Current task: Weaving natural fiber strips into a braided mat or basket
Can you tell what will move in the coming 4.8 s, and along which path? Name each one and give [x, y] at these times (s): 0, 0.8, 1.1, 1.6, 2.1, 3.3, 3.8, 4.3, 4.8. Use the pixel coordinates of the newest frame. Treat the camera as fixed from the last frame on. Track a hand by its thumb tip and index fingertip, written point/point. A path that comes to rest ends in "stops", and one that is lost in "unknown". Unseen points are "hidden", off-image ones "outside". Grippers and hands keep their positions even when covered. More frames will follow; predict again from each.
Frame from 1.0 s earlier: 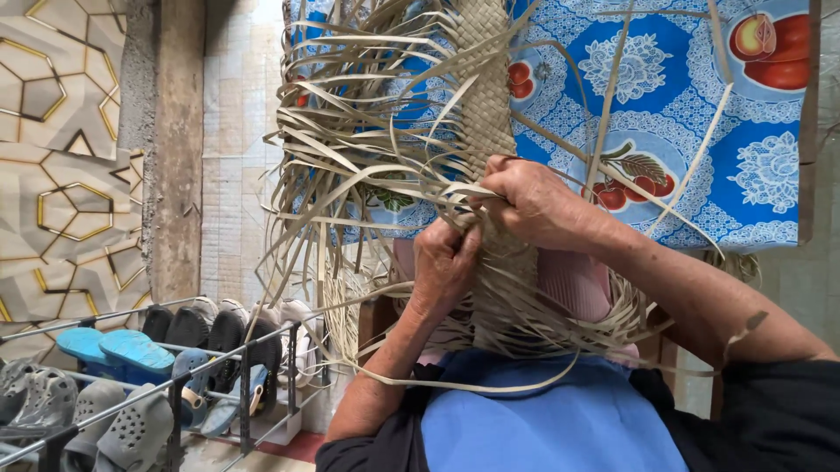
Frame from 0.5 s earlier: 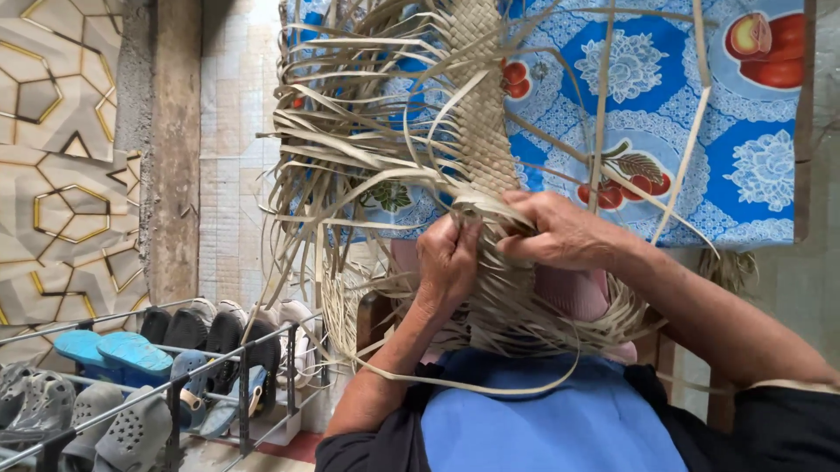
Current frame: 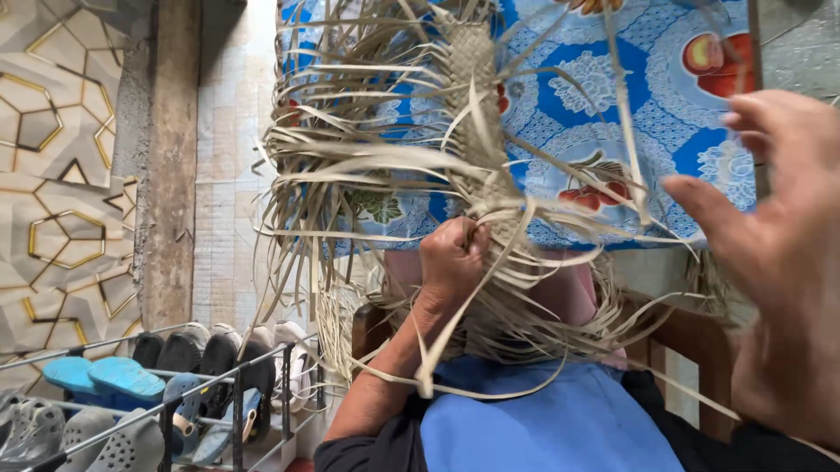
woven palm-leaf band with loose strips: [483, 177] [478, 177] [478, 178] [468, 183] [460, 186] [461, 191] [460, 182] [454, 193] [446, 192]
left hand: [479, 225]/[476, 238] [372, 160]/[377, 154] [381, 168]/[380, 162] [495, 267]/[495, 259] [382, 255]/[381, 219] [147, 224]/[153, 201] [436, 316]/[436, 296] [392, 279]/[389, 260] [370, 316]/[364, 292]
right hand: [657, 202]/[681, 137] [555, 297]/[552, 290] [531, 247]/[531, 244] [557, 144]/[544, 176] [623, 102]/[611, 154] [640, 102]/[568, 118] [507, 285]/[475, 236] [669, 223]/[645, 260] [467, 259]/[450, 235]

